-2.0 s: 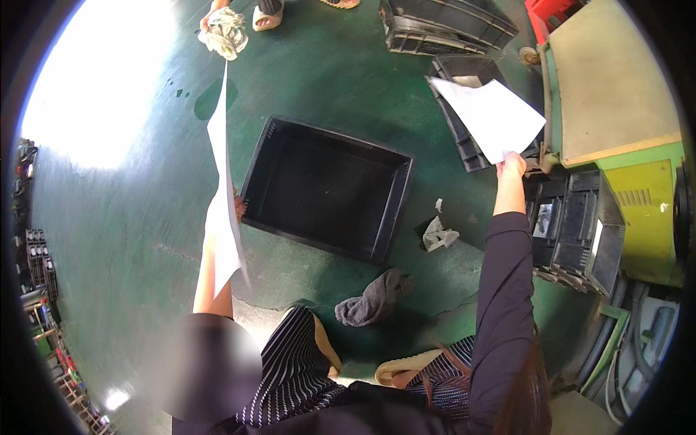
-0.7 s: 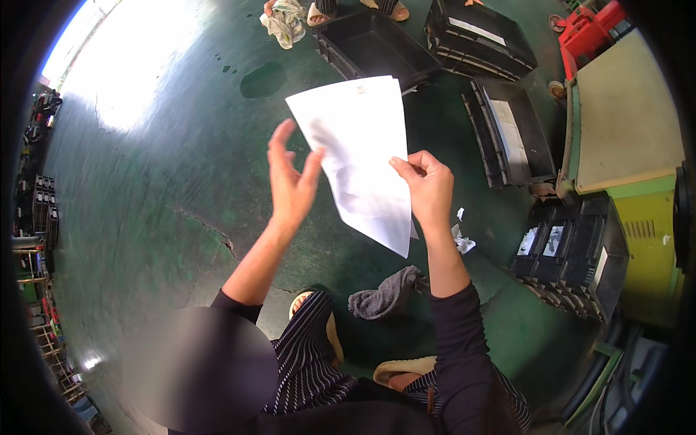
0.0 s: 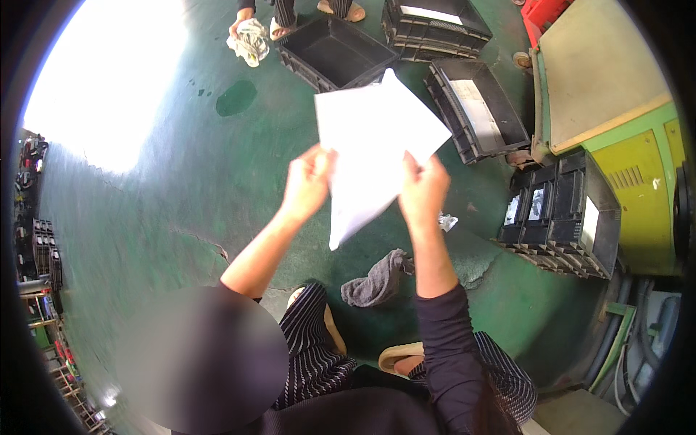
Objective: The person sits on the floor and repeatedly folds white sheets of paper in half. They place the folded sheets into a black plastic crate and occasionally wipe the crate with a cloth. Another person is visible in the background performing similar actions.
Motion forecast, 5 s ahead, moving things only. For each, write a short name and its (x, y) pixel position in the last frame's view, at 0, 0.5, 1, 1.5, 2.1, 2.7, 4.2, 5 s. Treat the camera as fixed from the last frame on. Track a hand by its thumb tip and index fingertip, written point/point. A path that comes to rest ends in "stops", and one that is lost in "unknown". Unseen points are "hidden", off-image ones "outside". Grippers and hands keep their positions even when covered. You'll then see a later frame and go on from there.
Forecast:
large white paper sheet: (370, 147) (377, 131) (415, 147) (439, 107) (333, 111) (301, 140) (397, 163) (414, 147)
left hand: (328, 150)/(337, 150) (245, 82)/(251, 95) (311, 78)/(288, 23) (373, 60)/(375, 69) (306, 98)/(325, 101) (253, 111)/(267, 107) (331, 113)/(338, 103) (289, 106)/(288, 100)
right hand: (405, 154)/(409, 146) (487, 165)/(484, 164) (523, 153)/(519, 141) (528, 210)/(533, 190) (375, 146)/(368, 137) (356, 144)/(355, 137) (470, 142)/(479, 156) (472, 165)/(479, 126)

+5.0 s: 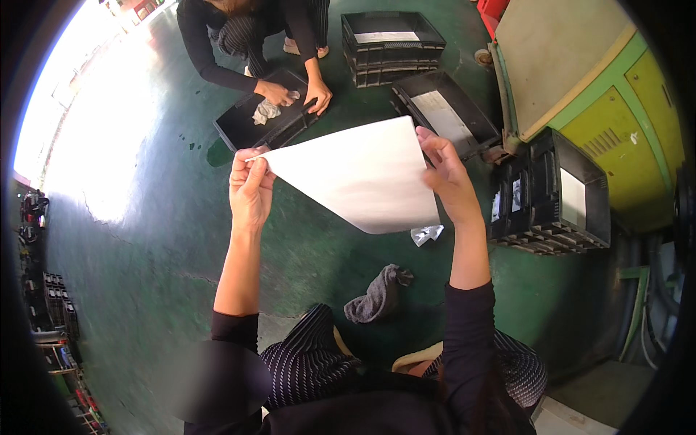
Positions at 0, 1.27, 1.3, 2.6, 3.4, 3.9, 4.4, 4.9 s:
large white paper sheet: (364, 174) (331, 187) (329, 186) (348, 226) (338, 198) (359, 207) (337, 213) (375, 184)
left hand: (259, 160)/(257, 155) (254, 184)/(257, 185) (254, 184)/(257, 185) (329, 205)/(326, 196) (277, 162)/(288, 168) (277, 158)/(298, 165) (328, 176)/(330, 171) (315, 195)/(315, 188)
right hand: (418, 178)/(422, 140) (375, 201)/(403, 185) (376, 202)/(401, 189) (351, 182)/(366, 179) (425, 150)/(425, 156) (444, 171)/(441, 180) (350, 168)/(361, 123) (409, 63)/(411, 67)

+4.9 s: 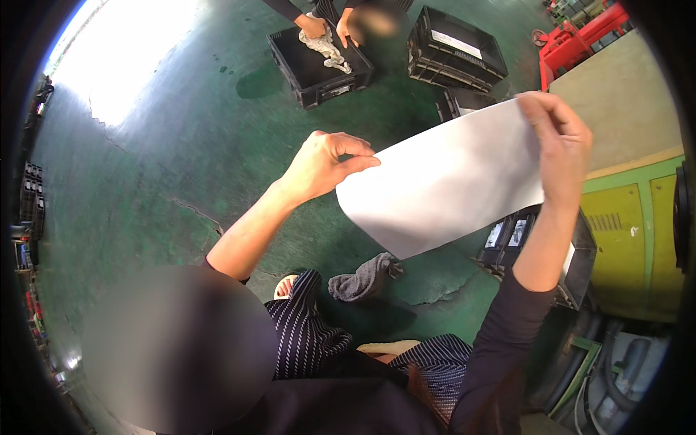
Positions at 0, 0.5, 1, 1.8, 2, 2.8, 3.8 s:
large white paper sheet: (446, 179) (470, 155) (445, 140) (368, 168) (383, 176) (414, 189) (411, 191)
left hand: (373, 165)/(373, 158) (359, 158)/(358, 153) (373, 50)/(389, 64) (376, 94)/(374, 110) (383, 122)/(380, 124) (414, 179)/(418, 158) (408, 174)/(411, 171)
right hand: (524, 99)/(522, 101) (589, 135)/(584, 135) (551, 139)/(545, 140) (416, 176)/(418, 171) (434, 167)/(434, 169) (439, 171)/(436, 160) (422, 171)/(430, 158)

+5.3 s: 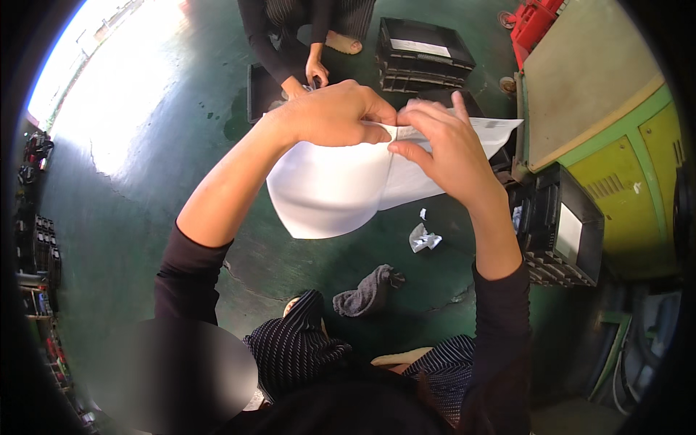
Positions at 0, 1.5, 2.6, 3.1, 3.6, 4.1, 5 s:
large white paper sheet: (375, 174) (334, 157) (368, 143) (375, 151) (368, 138) (374, 128) (383, 134)
left hand: (385, 137)/(388, 132) (324, 137)/(316, 122) (231, 144)/(243, 134) (244, 138)/(252, 111) (251, 132)/(255, 111) (261, 133)/(243, 87) (275, 113)/(267, 81)
right hand: (397, 146)/(403, 116) (469, 149)/(466, 155) (507, 149)/(510, 129) (500, 154)/(506, 132) (486, 164)/(491, 144) (486, 168)/(495, 142) (497, 166)/(509, 141)

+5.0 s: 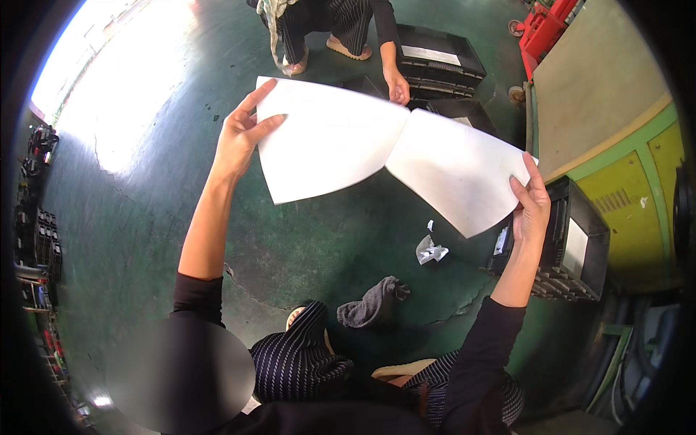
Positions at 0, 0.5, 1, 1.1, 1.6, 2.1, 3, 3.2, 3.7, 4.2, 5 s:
large white paper sheet: (397, 147) (392, 160) (480, 205) (485, 209) (490, 186) (487, 149) (477, 148) stops
white paper half sheet: hidden hidden (271, 96) (304, 69) (339, 116) (345, 124) (345, 124) (345, 124) hidden hidden hidden
black plastic crate: (579, 239) (579, 239) (579, 239) (579, 239) (579, 239) (579, 239) (537, 261) (396, 225) (329, 236) (331, 232) (319, 174)
white paper liner sheet: (575, 246) (575, 246) (575, 246) (575, 246) (575, 246) (575, 246) (531, 260) (400, 237) (325, 237) (327, 235) (500, 206)
left hand: (283, 121)/(275, 86) (273, 124)/(263, 90) (273, 90)/(285, 53) (307, 107)/(333, 79) (329, 144)/(350, 137) (277, 179)/(297, 159) (330, 200)/(338, 190) (332, 222)/(335, 224) (278, 232)/(284, 212) (287, 236)/(288, 210) (234, 204)/(249, 193)
right hand: (511, 181)/(523, 155) (514, 186)/(527, 162) (525, 215)/(539, 195) (522, 224)/(540, 202) (526, 205)/(545, 189) (473, 167)/(493, 167) (536, 368)/(552, 327) (394, 307)/(391, 292) (358, 220)/(367, 207) (362, 210)/(364, 205) (538, 255)/(540, 253)

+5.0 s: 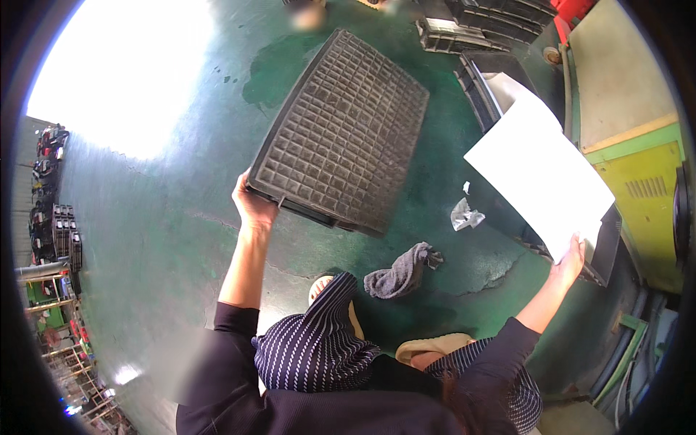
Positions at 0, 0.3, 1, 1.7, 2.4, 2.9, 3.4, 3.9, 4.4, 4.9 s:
black plastic crate: (343, 130) (345, 151) (321, 155) (343, 167) (306, 194) (332, 186) stops
white paper liner sheet: (541, 174) (538, 174) (539, 180) (401, 221) stops
printed white paper label: hidden hidden (335, 136) (373, 145) (321, 193) (338, 191) (412, 191) (411, 204) (410, 215) (410, 215)
torn white paper label: hidden hidden hidden hidden hidden hidden (344, 187) (338, 186) (342, 184) (413, 118)
left hand: (247, 170)/(263, 156) (266, 178)/(276, 167) (237, 200)/(245, 196) (231, 198)/(244, 190) (294, 164)/(291, 149) (312, 161)/(305, 151) (314, 156)/(309, 148) stops
right hand: (577, 234)/(577, 231) (576, 229)/(576, 231) (577, 232)/(573, 229) (452, 123)/(424, 117) (339, 135)/(340, 124) (344, 151)/(350, 146) (459, 169)/(457, 163) (363, 230)/(354, 207) (399, 142)/(398, 135) (442, 107)/(441, 106)

